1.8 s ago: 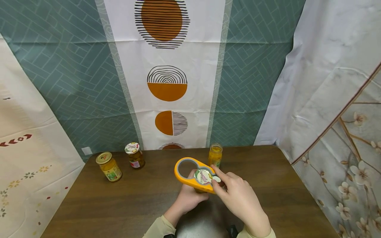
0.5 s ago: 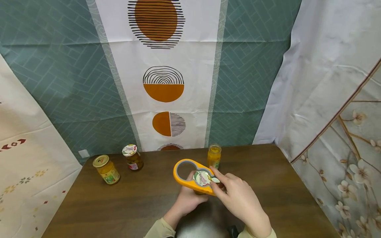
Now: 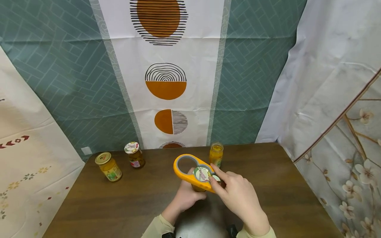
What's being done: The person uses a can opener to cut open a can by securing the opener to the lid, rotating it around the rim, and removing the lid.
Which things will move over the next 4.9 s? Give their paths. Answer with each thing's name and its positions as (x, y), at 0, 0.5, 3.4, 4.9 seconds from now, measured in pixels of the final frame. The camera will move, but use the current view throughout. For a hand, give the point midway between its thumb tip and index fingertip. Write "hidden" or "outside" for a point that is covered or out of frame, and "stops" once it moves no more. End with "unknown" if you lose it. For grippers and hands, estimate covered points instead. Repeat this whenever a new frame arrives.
orange and grey jar opener: (198, 173) (197, 175) (197, 189) (224, 164)
small glass jar of yellow food: (199, 187) (198, 189) (198, 208) (192, 163)
white and green printed jar lid: (202, 174) (202, 175) (201, 189) (228, 166)
left hand: (203, 184) (203, 186) (201, 201) (195, 163)
right hand: (209, 173) (210, 175) (208, 193) (231, 174)

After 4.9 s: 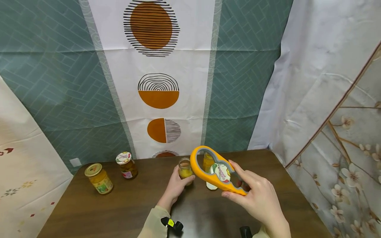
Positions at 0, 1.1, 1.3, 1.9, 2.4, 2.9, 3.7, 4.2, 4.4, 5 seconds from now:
orange and grey jar opener: (217, 171) (217, 169) (216, 169) (211, 170) (203, 176) (193, 182) (193, 187) (191, 188) stops
small glass jar of yellow food: (186, 171) (187, 163) stops
white and green printed jar lid: (221, 173) (221, 170) (220, 170) (215, 172) (207, 177) (197, 183) (198, 187) (196, 190) stops
left hand: (189, 171) (187, 165) (186, 163) (181, 161) (183, 167) (192, 178) (195, 182) (193, 184) stops
right hand: (224, 180) (224, 178) (224, 178) (219, 179) (211, 184) (203, 189) (203, 191) (202, 194) stops

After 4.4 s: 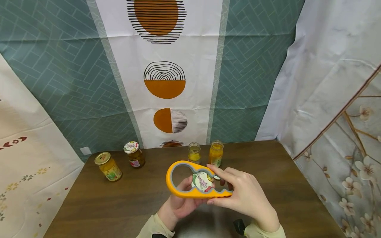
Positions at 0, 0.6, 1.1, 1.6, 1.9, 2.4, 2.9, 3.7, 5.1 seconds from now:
orange and grey jar opener: (197, 180) (198, 182) (199, 179) (201, 177) (202, 176) (204, 175) (205, 173) (224, 156) (227, 153)
white and green printed jar lid: (202, 182) (203, 183) (202, 180) (202, 179) (202, 179) (203, 179) (202, 177) (201, 174) (200, 174)
right hand: (208, 186) (209, 186) (210, 184) (212, 183) (213, 182) (215, 181) (216, 179) (233, 165) (234, 163)

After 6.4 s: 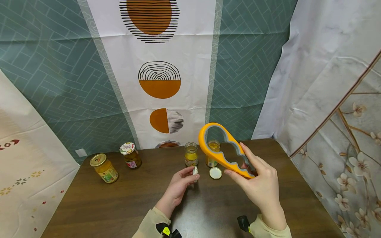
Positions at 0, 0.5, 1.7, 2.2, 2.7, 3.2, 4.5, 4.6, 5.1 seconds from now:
left hand: (195, 172) (194, 171) (193, 180) (192, 180) (154, 154) (125, 151) (134, 158) stops

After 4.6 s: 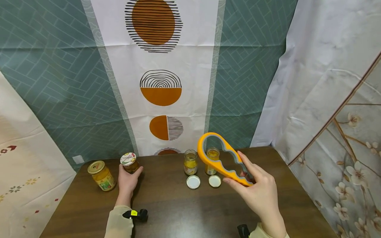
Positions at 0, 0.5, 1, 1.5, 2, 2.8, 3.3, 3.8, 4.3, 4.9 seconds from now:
orange and grey jar opener: (224, 159) (224, 159) (224, 159) (223, 159) (223, 159) (217, 164) (202, 177) (201, 179) (198, 181) (199, 181)
glass jar of brown food: (130, 166) (130, 166) (129, 165) (133, 162) (141, 159) (183, 175) (197, 190) (199, 194) stops
white jar lid with pink fruit print: (128, 159) (128, 159) (126, 159) (128, 154) (138, 151) (183, 165) (200, 178) (202, 181) stops
left hand: (132, 165) (133, 164) (132, 163) (136, 160) (145, 158) (188, 175) (201, 187) (203, 191) stops
right hand: (231, 168) (230, 167) (230, 168) (229, 168) (230, 168) (223, 172) (211, 182) stops

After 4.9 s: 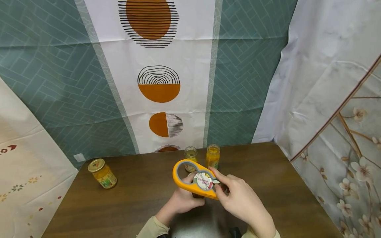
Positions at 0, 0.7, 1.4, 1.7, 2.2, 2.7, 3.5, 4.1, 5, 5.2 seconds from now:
orange and grey jar opener: (198, 179) (196, 177) (196, 177) (196, 177) (196, 178) (194, 186) (193, 194) (193, 190) (206, 167) (209, 166)
glass jar of brown food: (199, 193) (197, 191) (196, 191) (195, 192) (195, 192) (195, 201) (197, 209) (196, 206) (188, 188) (185, 184)
white jar lid with pink fruit print: (203, 181) (200, 177) (199, 177) (199, 179) (199, 179) (198, 186) (197, 194) (197, 190) (208, 169) (211, 167)
left hand: (204, 188) (202, 188) (202, 189) (202, 190) (201, 192) (200, 201) (198, 203) (197, 203) (193, 195) (190, 190)
right hand: (211, 178) (208, 176) (204, 181) (204, 182) (204, 184) (203, 191) (203, 198) (205, 195) (214, 177) (217, 174)

